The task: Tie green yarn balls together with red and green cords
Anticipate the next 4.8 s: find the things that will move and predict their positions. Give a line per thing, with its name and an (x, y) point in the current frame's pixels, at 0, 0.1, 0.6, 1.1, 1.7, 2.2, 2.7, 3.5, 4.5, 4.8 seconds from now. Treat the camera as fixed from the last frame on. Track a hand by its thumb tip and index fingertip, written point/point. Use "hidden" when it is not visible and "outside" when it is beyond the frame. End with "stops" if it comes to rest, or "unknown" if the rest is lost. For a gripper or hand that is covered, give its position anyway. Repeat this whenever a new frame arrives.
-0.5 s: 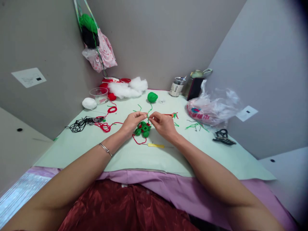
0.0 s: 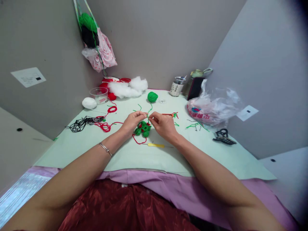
bunch of small green yarn balls with red and green cords: (143, 129) (143, 129) (143, 129) (143, 130) (143, 130) (143, 129) (143, 131) (141, 120) (143, 125) (145, 125)
left hand: (147, 116)/(146, 118) (147, 116)/(146, 118) (145, 117)/(142, 118) (148, 119)/(148, 113) (152, 121)/(150, 117) (148, 127)/(149, 125) (145, 125)/(148, 124) (146, 112)/(143, 114) (148, 116)/(147, 114) (149, 117)/(148, 114)
right hand: (151, 119)/(150, 120) (152, 118)/(151, 119) (152, 118)/(151, 119) (151, 116)/(151, 118) (156, 109)/(158, 111) (161, 105)/(162, 107) (157, 108)/(159, 110) (151, 114)/(153, 114) (153, 112)/(154, 113) (152, 115)/(154, 116)

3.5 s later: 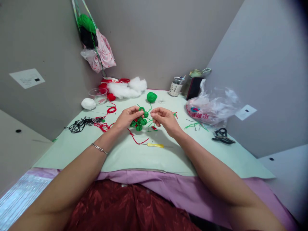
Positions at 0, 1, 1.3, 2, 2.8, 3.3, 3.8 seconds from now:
bunch of small green yarn balls with red and green cords: (140, 121) (143, 125) (145, 126) (139, 132) (141, 134) (144, 132) (143, 130)
left hand: (145, 112)/(143, 115) (147, 116)/(147, 114) (148, 117)/(147, 115) (149, 121)/(149, 120) (152, 124)/(151, 125) (150, 121)/(150, 123) (149, 120)/(148, 122)

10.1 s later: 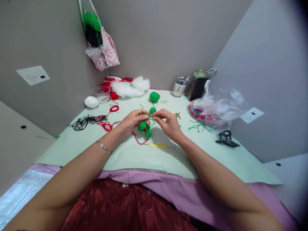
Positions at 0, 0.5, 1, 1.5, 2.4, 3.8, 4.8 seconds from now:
bunch of small green yarn balls with red and green cords: (146, 125) (145, 126) (145, 125) (144, 129) (144, 133) (143, 125) (146, 130)
left hand: (151, 116)/(150, 115) (151, 117)/(149, 116) (151, 118)/(148, 116) (151, 117)/(148, 117) (153, 124)/(151, 124) (151, 114)/(149, 117) (154, 121)/(151, 125)
right hand: (154, 117)/(151, 118) (154, 117)/(152, 117) (156, 117)/(154, 116) (150, 120)/(151, 110) (152, 117)/(154, 120) (155, 116)/(150, 115) (153, 118)/(150, 119)

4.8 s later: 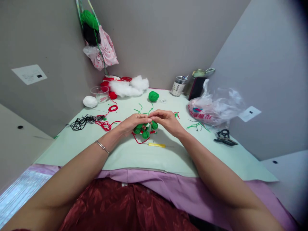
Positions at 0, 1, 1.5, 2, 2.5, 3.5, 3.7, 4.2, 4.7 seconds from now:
bunch of small green yarn balls with red and green cords: (145, 129) (146, 132) (148, 124) (146, 121) (147, 121) (147, 121) (147, 121) (149, 122) (146, 124)
left hand: (153, 121)/(150, 124) (153, 124)/(151, 125) (151, 114)/(154, 117) (148, 111)/(147, 111) (148, 112)/(146, 111) (148, 112)/(145, 111) (147, 111)/(145, 111) (148, 112)/(146, 111) (149, 112)/(148, 112)
right hand: (152, 118)/(149, 118) (159, 108)/(162, 110) (164, 107)/(165, 105) (157, 112)/(157, 111) (159, 110)/(160, 109) (158, 111)/(159, 110) (156, 113)/(157, 111) (152, 117)/(151, 117) (154, 116)/(152, 116)

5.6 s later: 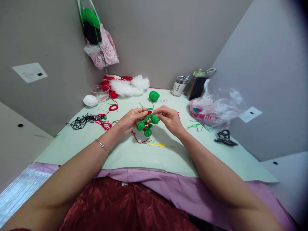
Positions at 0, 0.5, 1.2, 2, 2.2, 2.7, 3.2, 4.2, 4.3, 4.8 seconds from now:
bunch of small green yarn balls with red and green cords: (148, 123) (148, 125) (148, 125) (148, 130) (149, 130) (149, 129) (150, 124) (147, 122) (147, 122) (148, 125)

